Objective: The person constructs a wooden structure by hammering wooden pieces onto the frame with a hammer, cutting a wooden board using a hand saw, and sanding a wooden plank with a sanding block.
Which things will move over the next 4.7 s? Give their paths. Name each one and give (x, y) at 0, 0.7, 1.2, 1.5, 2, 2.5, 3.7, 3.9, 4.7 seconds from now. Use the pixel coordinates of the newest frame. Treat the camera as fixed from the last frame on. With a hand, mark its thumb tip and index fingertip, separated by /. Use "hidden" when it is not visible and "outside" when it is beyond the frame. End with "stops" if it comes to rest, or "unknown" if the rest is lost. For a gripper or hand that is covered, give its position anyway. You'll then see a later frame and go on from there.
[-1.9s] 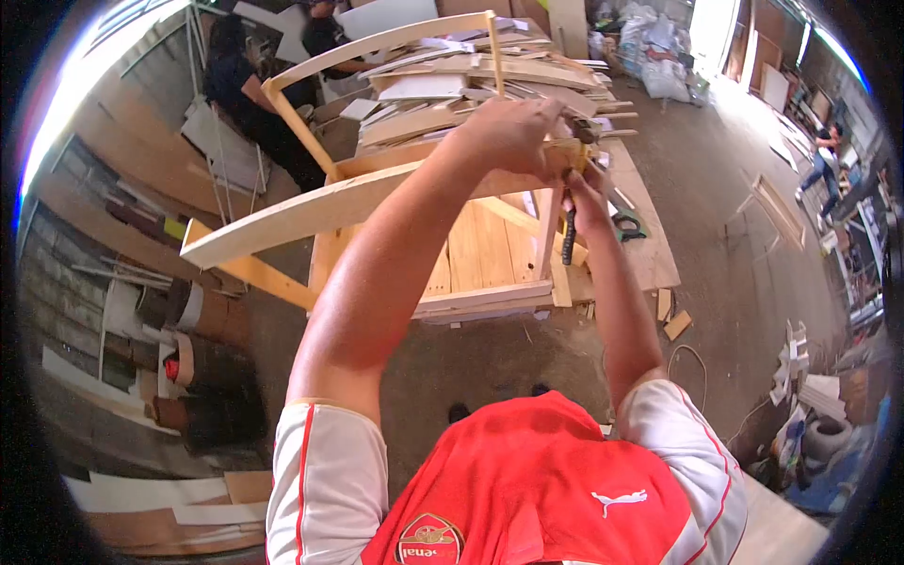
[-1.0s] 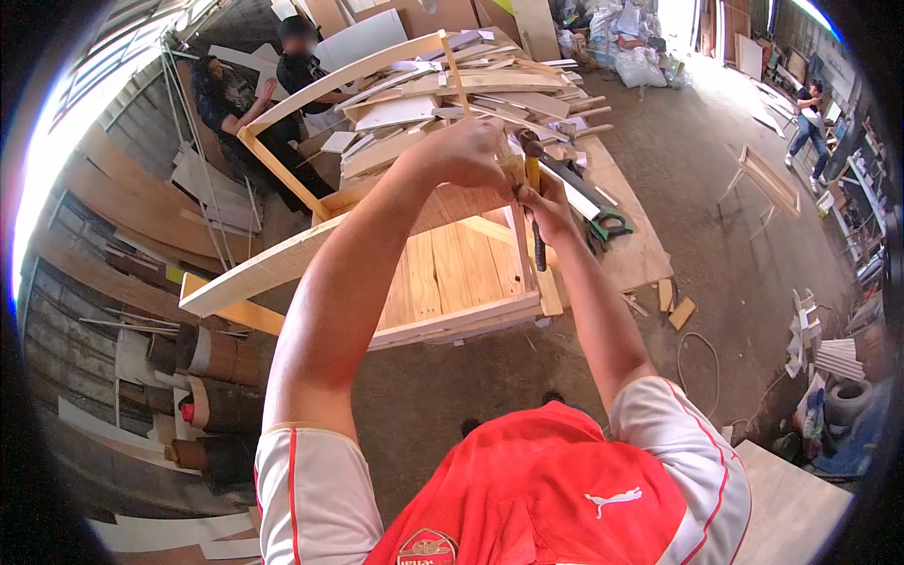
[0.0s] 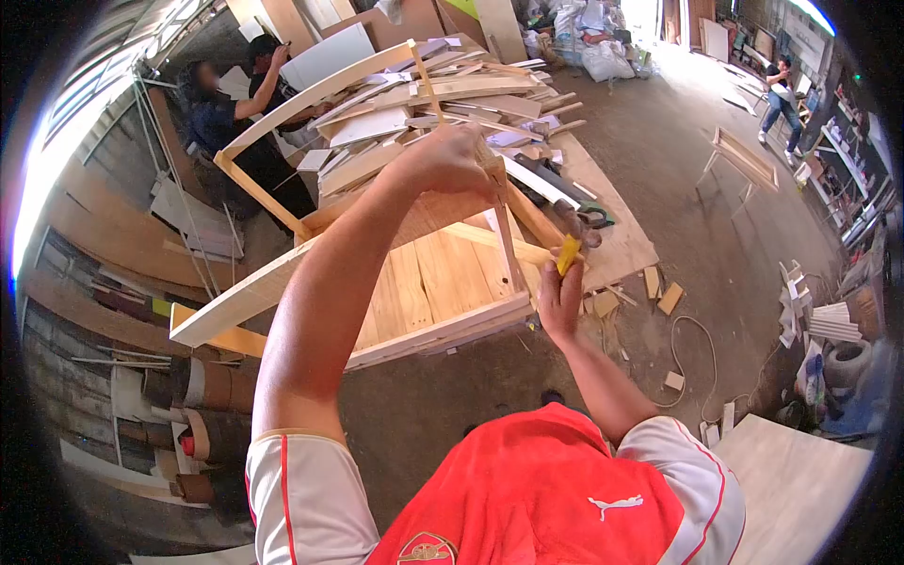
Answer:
yellow-handled hammer: (565, 261) (536, 256) (535, 244) (541, 242) (541, 265) (527, 250) (542, 285) (507, 298) (423, 345)
left hand: (490, 193)/(475, 150) (486, 190)/(474, 155) (489, 191)/(475, 155) (488, 190)/(475, 155) (488, 195)/(479, 149) (489, 194)/(478, 149) (446, 148)/(437, 152) (402, 227)/(394, 251) (390, 390)/(392, 395)
right hand: (549, 263)/(552, 253) (547, 245)/(524, 254) (537, 230)/(524, 245) (541, 230)/(530, 242) (525, 265)/(536, 257) (516, 254)/(527, 232) (519, 283)/(532, 271) (495, 297)/(503, 285) (427, 356)/(427, 344)

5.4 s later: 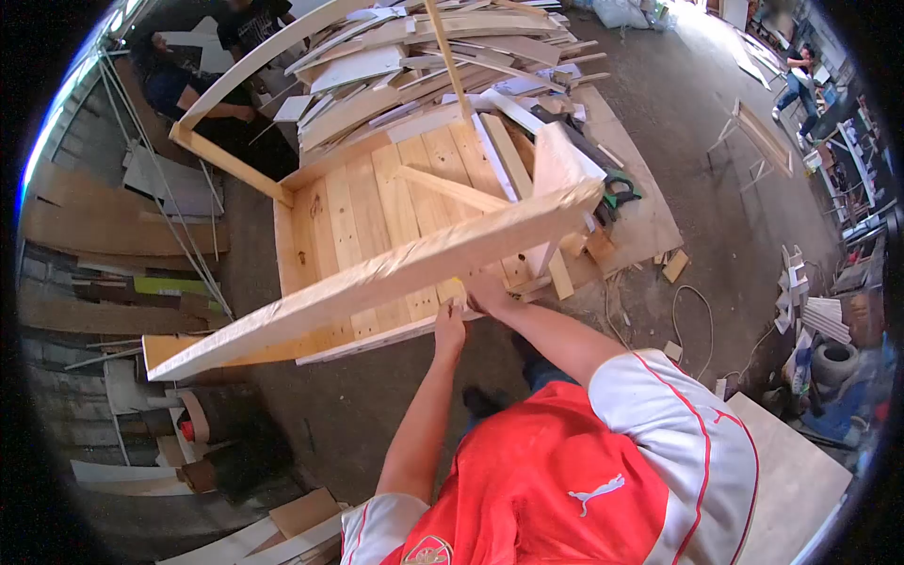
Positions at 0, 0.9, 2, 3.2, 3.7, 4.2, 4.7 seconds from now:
yellow-handled hammer: (460, 292) (482, 288) (473, 281) stops
pale flat wooden plank: (523, 184) (530, 189) (583, 189) (135, 320) (135, 365) (147, 337) (167, 297)
left hand: (458, 301)/(462, 303) (503, 282)/(493, 283) (340, 424)/(335, 410) (141, 407)/(125, 350) (98, 368)/(106, 347) (126, 319)/(134, 315) (135, 210)/(148, 197)
right hand: (471, 290)/(469, 287) (557, 260)/(569, 255) (521, 411)/(532, 409) (201, 440)/(184, 439) (169, 479)/(156, 469) (170, 425)/(165, 429) (166, 412)/(169, 418)

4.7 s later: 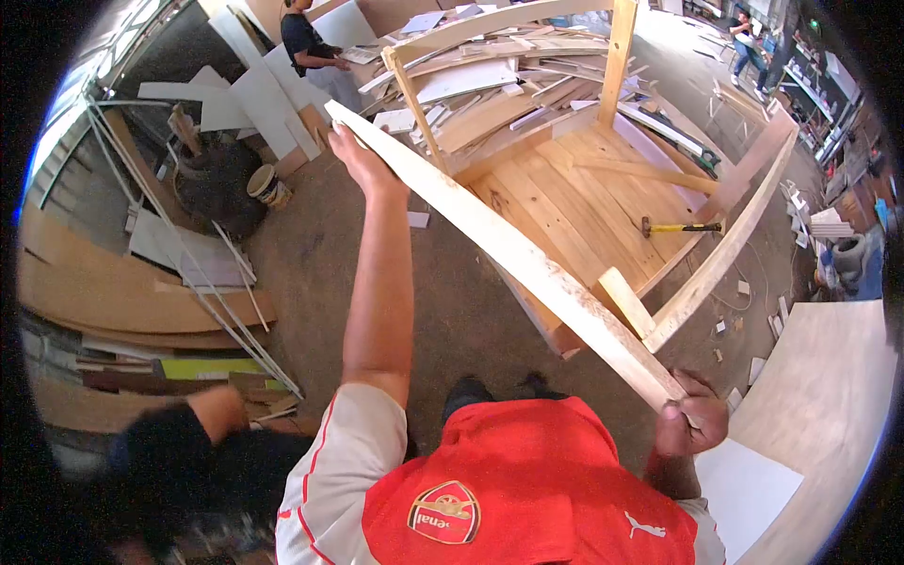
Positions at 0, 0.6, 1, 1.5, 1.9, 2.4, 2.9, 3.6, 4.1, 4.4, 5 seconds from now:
pale flat wooden plank: (511, 247) (437, 151) (438, 128) (500, 178) (516, 196) (521, 196) (474, 142) (452, 124) (455, 129) (440, 135) (410, 151)
left hand: (338, 129)/(353, 123) (353, 77)/(368, 71) (369, 63)/(380, 60) (373, 60)/(388, 60) (376, 58)/(388, 58) (377, 57)/(390, 58) (376, 64)/(385, 66) (376, 66)/(385, 62) (377, 72)/(392, 72) (369, 85)/(383, 81) (341, 94)/(365, 81)
right hand: (663, 409)/(684, 403) (606, 361)/(637, 368) (604, 326)/(623, 325) (594, 295)/(623, 328) (607, 308)/(639, 352) (605, 300)/(650, 351) (625, 327)/(672, 374) (614, 315)/(660, 339) (605, 312)/(650, 334) (587, 322)/(622, 338) (547, 358)/(575, 367)

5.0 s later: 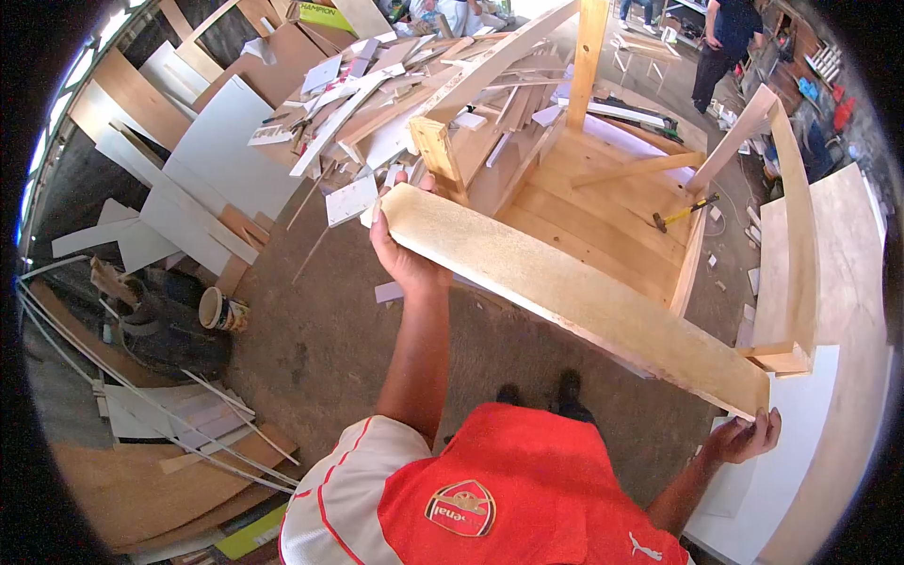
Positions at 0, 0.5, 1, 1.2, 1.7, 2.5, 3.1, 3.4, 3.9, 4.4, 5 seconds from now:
pale flat wooden plank: (572, 294) (581, 310) (631, 330) (623, 325) (577, 267) (612, 241) (698, 294) (703, 301) (706, 301) (619, 248) (606, 239)
left hand: (367, 214)/(395, 181) (379, 223)/(393, 195) (419, 228)/(429, 212) (410, 220)/(419, 204) (402, 173)/(397, 161) (419, 158)/(408, 148) (426, 152)/(427, 145) (423, 150)/(423, 137) (431, 150)/(426, 134) (416, 159)/(399, 145) (417, 160)/(411, 143)
right hand: (746, 416)/(764, 410) (752, 416)/(768, 400) (781, 411)/(789, 400) (777, 415)/(797, 403) (766, 400)/(791, 395) (783, 364)/(808, 365) (782, 372)/(799, 377) stops

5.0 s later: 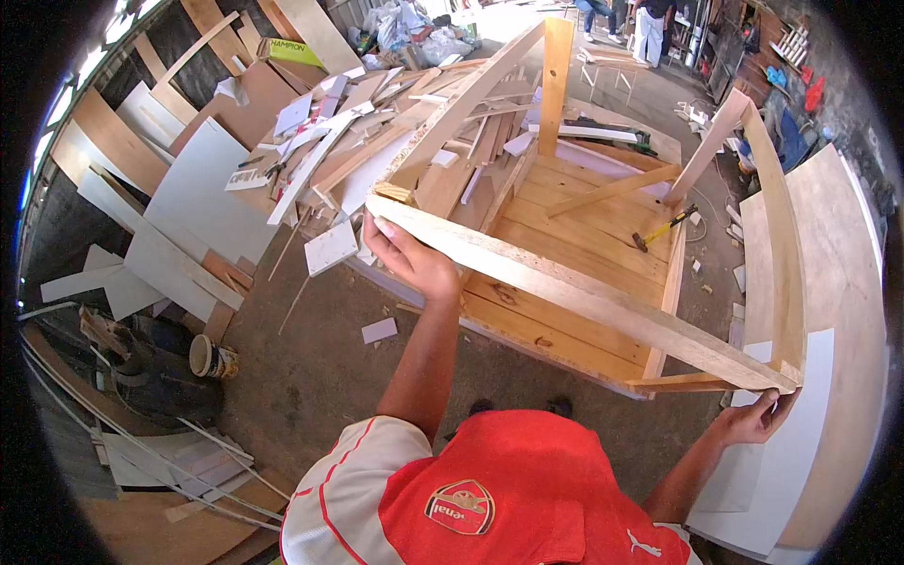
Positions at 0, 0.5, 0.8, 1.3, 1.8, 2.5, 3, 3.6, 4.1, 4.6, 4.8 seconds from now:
pale flat wooden plank: (582, 294) (574, 294) (590, 298) (639, 317) (634, 322) (571, 373) (636, 427) (766, 484) (811, 399) (801, 299) (779, 279)
left hand: (385, 227)/(377, 207) (382, 226)/(371, 209) (381, 227)/(372, 211) (382, 225)/(375, 209) (387, 231)/(379, 217) (409, 297)/(407, 289) (494, 356)/(482, 350) (680, 427)/(666, 422) (736, 361)/(719, 356) (723, 286)/(723, 280) (717, 272)/(715, 266)
right hand: (777, 390)/(795, 389) (776, 389)/(795, 387) (772, 390)/(795, 387) (772, 392)/(785, 388) (771, 393)/(789, 391) (739, 446)/(739, 440) (753, 484)/(757, 476) unknown

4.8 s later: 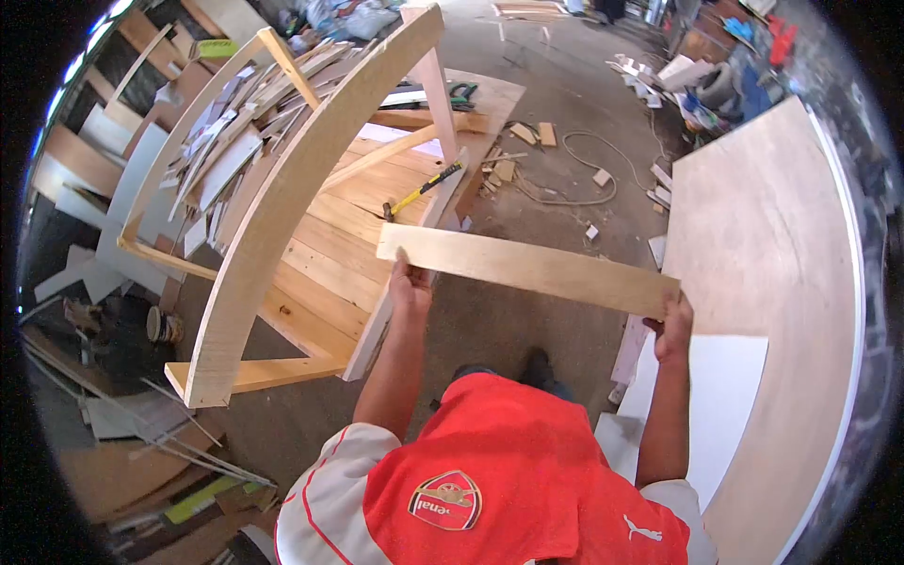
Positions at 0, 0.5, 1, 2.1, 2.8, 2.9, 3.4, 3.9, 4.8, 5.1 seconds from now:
yellow-handled hammer: (420, 191) (420, 191) (421, 194) (410, 209) (417, 194) (420, 192) (414, 207) (428, 203) (437, 220) (440, 229)
pale flat wooden plank: (531, 267) (406, 233) (352, 262) (348, 240) (375, 169) (380, 175) (386, 161) (446, 151) (491, 94) (458, 82)
left hand: (397, 253)/(407, 244) (407, 242)/(397, 243) (346, 269)/(344, 269) (366, 248)/(371, 255) (384, 172)/(379, 179) (387, 178)/(382, 186) (411, 161)/(406, 167) (416, 190)/(436, 189) (417, 191)/(410, 203) (415, 190)/(408, 201)
right hand: (666, 288)/(662, 283) (490, 222)/(487, 226) (430, 187)/(428, 173) (437, 188)/(430, 175) (443, 154)/(440, 154) (452, 148)/(447, 149) (439, 159)/(438, 165) (522, 138)/(531, 135) (546, 103)/(552, 107) (491, 86)/(497, 95)

